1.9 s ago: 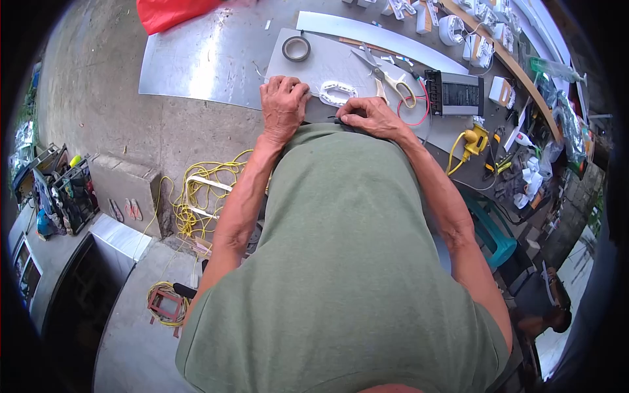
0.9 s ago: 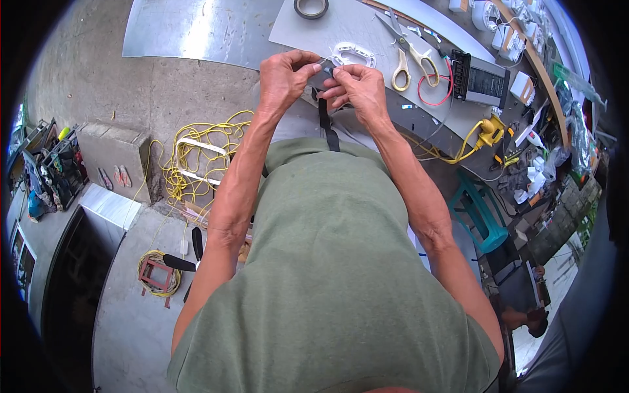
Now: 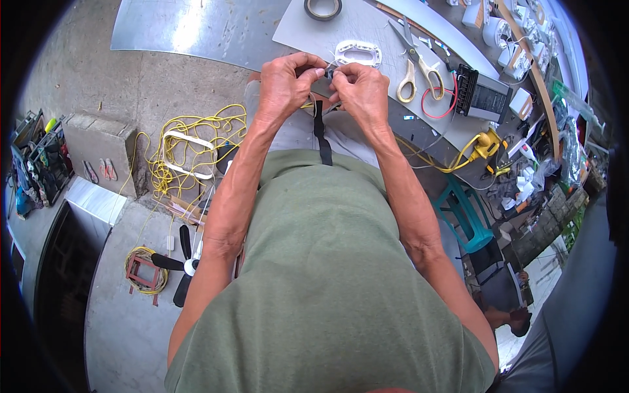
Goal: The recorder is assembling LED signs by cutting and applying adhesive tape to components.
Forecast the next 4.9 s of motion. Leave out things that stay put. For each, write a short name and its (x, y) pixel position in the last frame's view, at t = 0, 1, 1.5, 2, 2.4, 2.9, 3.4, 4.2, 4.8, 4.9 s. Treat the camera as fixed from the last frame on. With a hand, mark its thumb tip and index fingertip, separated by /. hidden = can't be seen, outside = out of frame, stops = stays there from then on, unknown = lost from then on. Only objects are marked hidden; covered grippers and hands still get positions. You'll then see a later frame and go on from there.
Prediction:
white oval LED sign piece with wires: (358, 54) (356, 49) (354, 47) (356, 46) (356, 45) (348, 47) (342, 53) (332, 62) stops
small piece of black tape: (329, 74) (330, 68) (331, 64) (328, 59) (330, 57) (322, 58) (312, 62) (314, 63) stops
left hand: (320, 71)/(321, 63) (318, 71)/(319, 64) (319, 70)/(320, 63) (319, 65)/(318, 57) (327, 63)/(324, 61) (317, 61)/(314, 59) (306, 65)/(302, 60) (306, 66)/(306, 59) stops
right hand: (339, 72)/(335, 75) (337, 64)/(331, 68) (345, 55)/(331, 60) (334, 56)/(331, 60) (336, 54)/(334, 55) (346, 56)/(342, 62) (319, 60)/(304, 51) (319, 54)/(311, 51) stops

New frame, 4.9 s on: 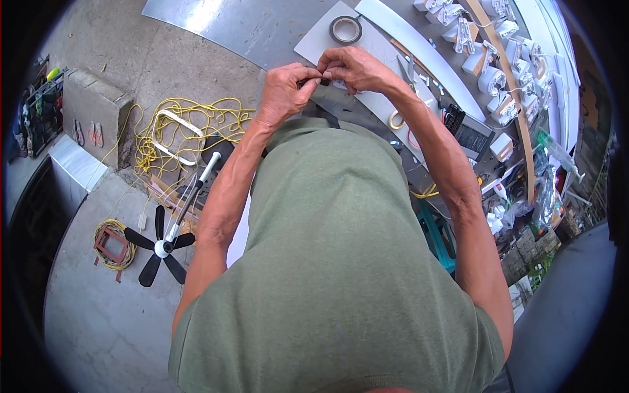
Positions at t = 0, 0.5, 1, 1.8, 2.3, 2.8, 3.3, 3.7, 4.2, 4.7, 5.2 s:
white oval LED sign piece with wires: (341, 84) hidden hidden (353, 73) (346, 73) (352, 68) (350, 70) (348, 72) (346, 74) (347, 70) (349, 66)
left hand: (317, 80)/(319, 74) (317, 83)/(318, 79) (320, 87)/(319, 84) (323, 83)/(321, 87) (323, 79)/(321, 82) (324, 80)/(325, 82) (319, 86)/(320, 82) (320, 88)/(324, 82) (326, 83)/(324, 81) (321, 78)/(320, 80) (322, 84)/(319, 83)
right hand: (327, 74)/(325, 71) (325, 80)/(317, 69) (327, 84)/(310, 62) unknown

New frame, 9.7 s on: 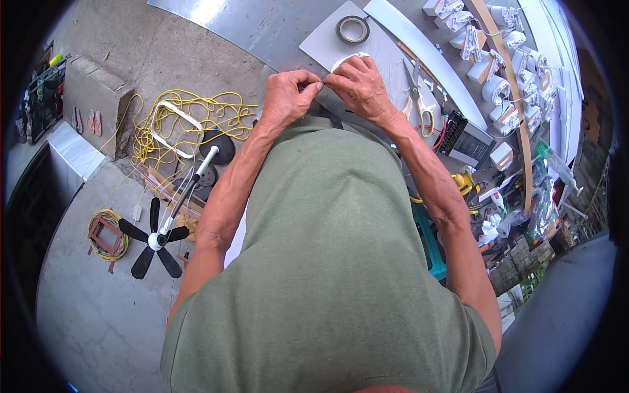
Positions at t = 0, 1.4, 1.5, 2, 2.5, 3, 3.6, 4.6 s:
white oval LED sign piece with wires: (349, 63) (348, 64) (348, 62) (348, 61) (350, 68) (347, 69) (355, 75) (385, 78)
small piece of black tape: (323, 83) (324, 79) (324, 81) (324, 85) (328, 85) (329, 84) (326, 74) (356, 63)
left hand: (320, 85)/(318, 82) (318, 84)/(316, 81) (320, 86)/(318, 82) (320, 90)/(320, 84) (319, 95)/(318, 89) (276, 89)/(287, 76) (306, 74)/(309, 71) (332, 92)/(345, 87)
right hand: (332, 86)/(329, 81) (334, 86)/(330, 74) (331, 86)/(327, 77) (329, 91)/(329, 85) (356, 81)/(359, 64) (367, 79)/(354, 55) (361, 88)/(364, 60) (374, 87)/(388, 70)

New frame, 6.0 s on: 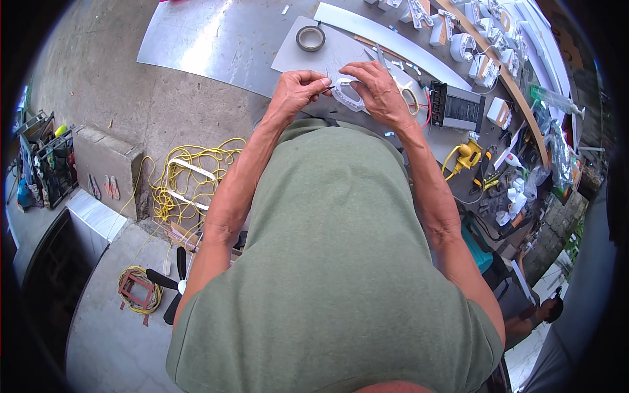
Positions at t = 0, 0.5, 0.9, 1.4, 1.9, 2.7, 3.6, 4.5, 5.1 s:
white oval LED sign piece with wires: (349, 93) (353, 98) (355, 102) (352, 106) (355, 104) (363, 108) (363, 109) (368, 105) (373, 104)
left hand: (330, 82)/(329, 82) (333, 86)/(333, 84) (333, 84)/(332, 83) (330, 83)/(329, 82) (337, 86)/(335, 85) (358, 90)/(358, 84) (360, 90)/(359, 85) (377, 90)/(374, 84) (376, 90)/(375, 84)
right hand: (353, 84)/(346, 70) (344, 85)/(332, 79) (342, 91)/(337, 84) (341, 97)/(336, 89) (353, 91)/(351, 88) (369, 89)/(370, 84) (370, 90)/(371, 88) (379, 85)/(383, 84) (382, 84)/(381, 88)

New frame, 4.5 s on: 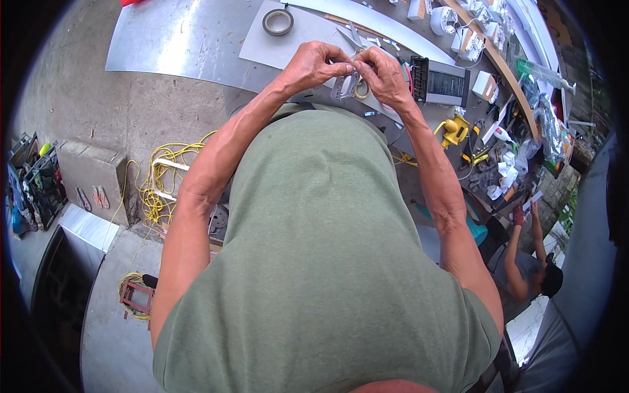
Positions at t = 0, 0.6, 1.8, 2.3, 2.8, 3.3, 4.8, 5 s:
left hand: (353, 69)/(350, 63) (352, 69)/(351, 63) (347, 74)/(347, 67) (348, 77)/(346, 71) (350, 76)/(347, 70) (349, 77)/(348, 71) stops
right hand: (355, 64)/(359, 63) (358, 62)/(358, 67) (357, 72)/(356, 67) (358, 75)/(357, 71) (358, 74)/(357, 71) (358, 77)/(357, 71) (359, 82)/(357, 84) (363, 77)/(362, 70)

